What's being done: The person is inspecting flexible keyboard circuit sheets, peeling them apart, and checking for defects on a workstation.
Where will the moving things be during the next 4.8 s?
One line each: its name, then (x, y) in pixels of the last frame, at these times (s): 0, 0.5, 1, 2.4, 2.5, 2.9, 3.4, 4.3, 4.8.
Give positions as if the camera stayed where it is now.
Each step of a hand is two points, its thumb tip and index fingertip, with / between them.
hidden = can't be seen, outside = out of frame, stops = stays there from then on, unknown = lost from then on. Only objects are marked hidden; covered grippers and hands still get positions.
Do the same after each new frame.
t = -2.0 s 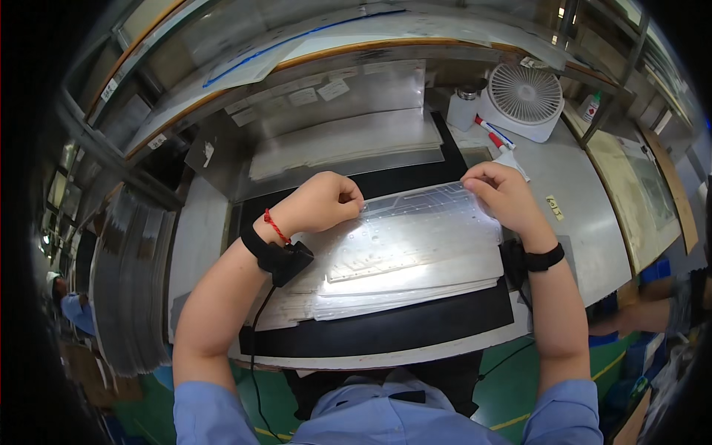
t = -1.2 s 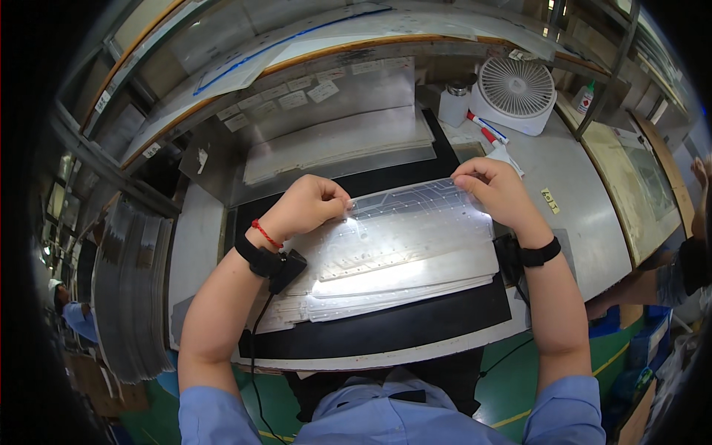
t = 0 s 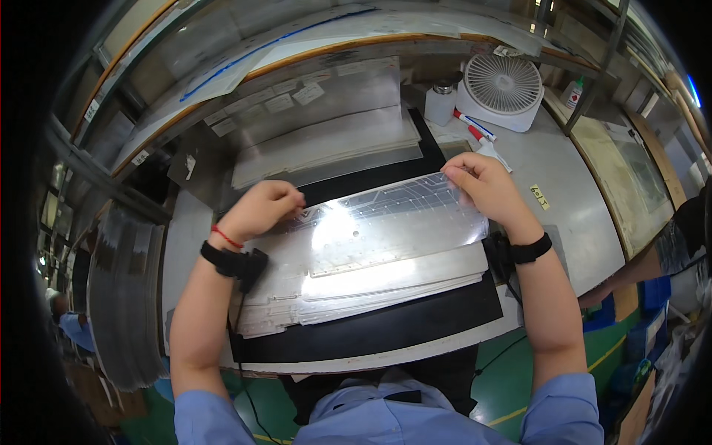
clear keyboard circuit sheet: (363, 225) (351, 216) (331, 187) (304, 153) (304, 153) (304, 153) hidden hidden hidden
clear keyboard circuit sheet: hidden (360, 265) (360, 265) (333, 222) (333, 218) (322, 206) (283, 153) stops
clear keyboard circuit sheet: hidden hidden hidden hidden hidden (348, 257) (348, 257) (326, 199) (303, 184)
left hand: (299, 196)/(299, 209) (237, 207)/(252, 209) (232, 201)/(238, 204) (238, 208)/(248, 210) (241, 212)/(252, 213) (242, 210)/(251, 208) (217, 196)/(227, 187) (241, 210)/(250, 209) (233, 204)/(241, 202)
right hand: (449, 172)/(446, 176) (460, 162)/(454, 168) (461, 161)/(459, 150) (461, 169)/(458, 172) (463, 167)/(460, 169) (461, 163)/(459, 163) (450, 209)/(444, 193) (458, 171)/(454, 173) (447, 209)/(440, 189)

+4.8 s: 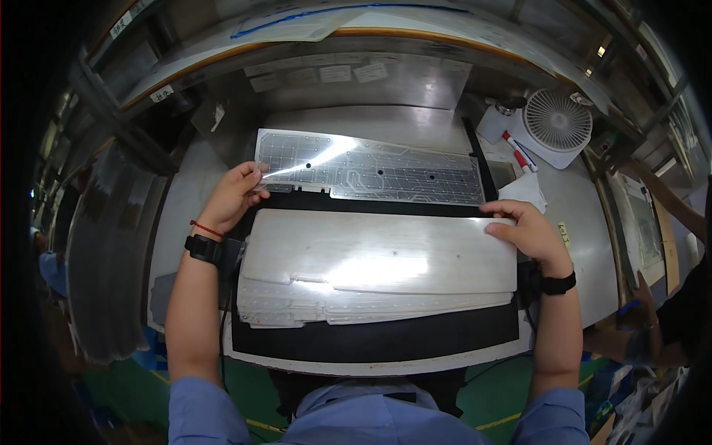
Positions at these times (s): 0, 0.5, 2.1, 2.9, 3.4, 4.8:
clear keyboard circuit sheet: (372, 171) (362, 138) stops
clear keyboard circuit sheet: (380, 251) (382, 235) (380, 223) (382, 176) (382, 192) (367, 173)
left hand: (259, 170)/(268, 170) (255, 162)/(266, 157) (271, 179)/(277, 176) (259, 168)/(268, 168) stops
right hand: (490, 228)/(485, 206) (501, 205)/(496, 205) (499, 211)/(494, 204) (508, 191)/(501, 189) (515, 191)/(510, 183) (490, 229)/(490, 216)

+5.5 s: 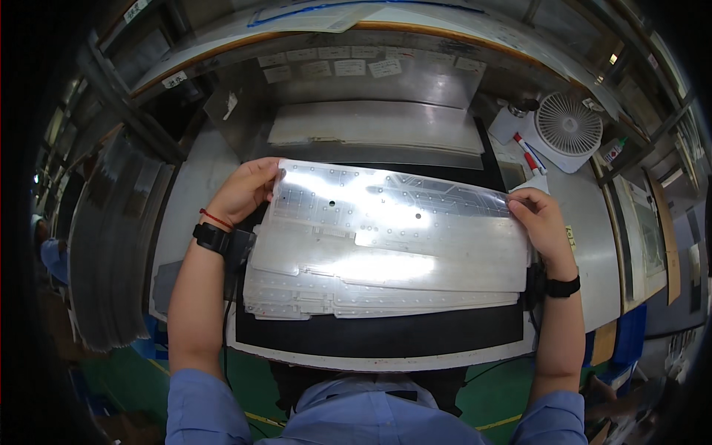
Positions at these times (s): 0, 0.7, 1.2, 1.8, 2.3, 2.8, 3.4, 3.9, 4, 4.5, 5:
clear keyboard circuit sheet: (396, 211) (396, 168) (392, 194) (394, 157) (380, 156) (386, 132) stops
clear keyboard circuit sheet: hidden (391, 245) (391, 245) (391, 245) (391, 245) (398, 238) (407, 232) stops
left hand: (276, 164)/(293, 165) (271, 159)/(280, 159) (271, 159)/(276, 156) (268, 157)/(275, 155) (266, 157)/(273, 155) (280, 145)/(293, 139) (400, 197)/(394, 202) (395, 198)/(392, 203) (395, 199)/(392, 204) (397, 197)/(392, 203) (378, 177)/(375, 191)
right hand: (511, 205)/(508, 200) (518, 194)/(516, 197) (523, 193)/(522, 186) (521, 192)/(518, 194) (499, 230)/(498, 216) (508, 206)/(505, 204) (512, 197)/(509, 196) stops

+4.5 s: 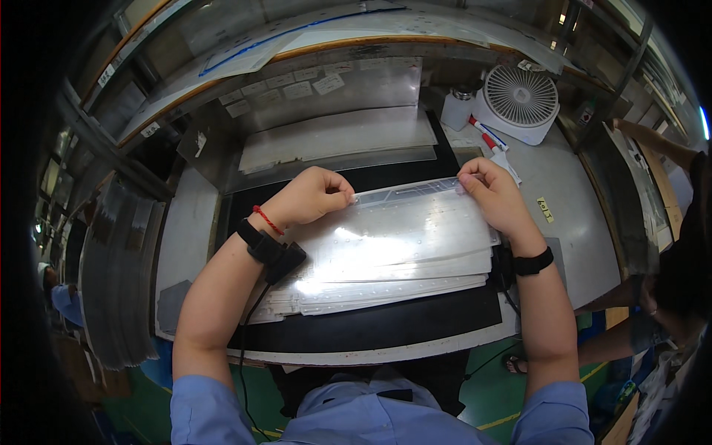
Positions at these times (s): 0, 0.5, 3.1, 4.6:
left hand: (349, 199)/(348, 206) (331, 184)/(331, 198) (317, 208)/(314, 216) (320, 202)/(313, 212)

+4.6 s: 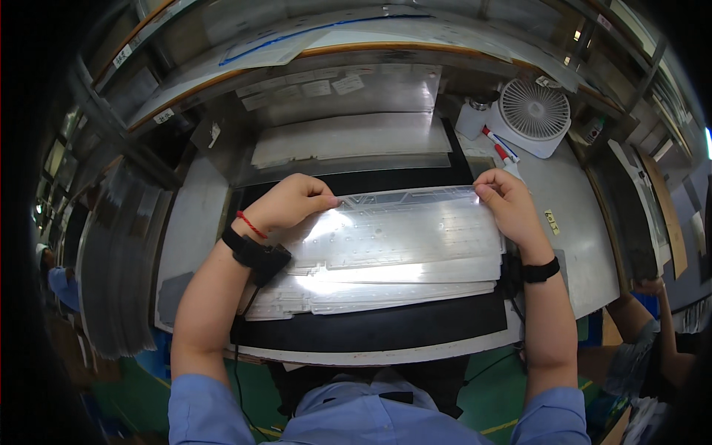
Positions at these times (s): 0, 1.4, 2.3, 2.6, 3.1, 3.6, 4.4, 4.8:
clear keyboard circuit sheet: (376, 230) (378, 224) (376, 199) (354, 146) stops
clear keyboard circuit sheet: hidden hidden (367, 250) (367, 250) (373, 238) stops
left hand: (335, 201)/(327, 211) (318, 182)/(307, 200) (263, 176)/(274, 179) (246, 163)/(257, 160) (313, 239)/(322, 235) (332, 276)/(343, 266) stops
right hand: (479, 187)/(476, 187) (483, 184)/(481, 184) (491, 176)/(485, 177) (475, 192)/(472, 185) stops

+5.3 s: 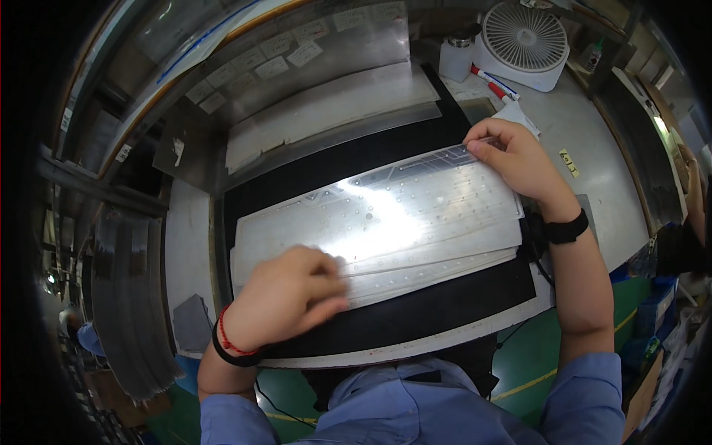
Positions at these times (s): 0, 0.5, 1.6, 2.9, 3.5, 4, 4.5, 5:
clear keyboard circuit sheet: (370, 215) (370, 216) (372, 216) (357, 179) (322, 132) (311, 128) stops
clear keyboard circuit sheet: hidden hidden hidden hidden (363, 228) (362, 216) (365, 193) (364, 193)
left hand: (344, 314)/(343, 292) (338, 279)/(351, 262) (330, 283)/(350, 266) (227, 179)/(250, 184) (222, 175)/(232, 169) (231, 180)/(244, 170) (244, 190)/(250, 178) (244, 190)/(244, 191)
right hand: (470, 148)/(468, 149) (469, 149)/(468, 149) (468, 148)/(467, 149) (482, 126)/(477, 123) (473, 158)/(466, 128) (477, 151)/(473, 148) stops

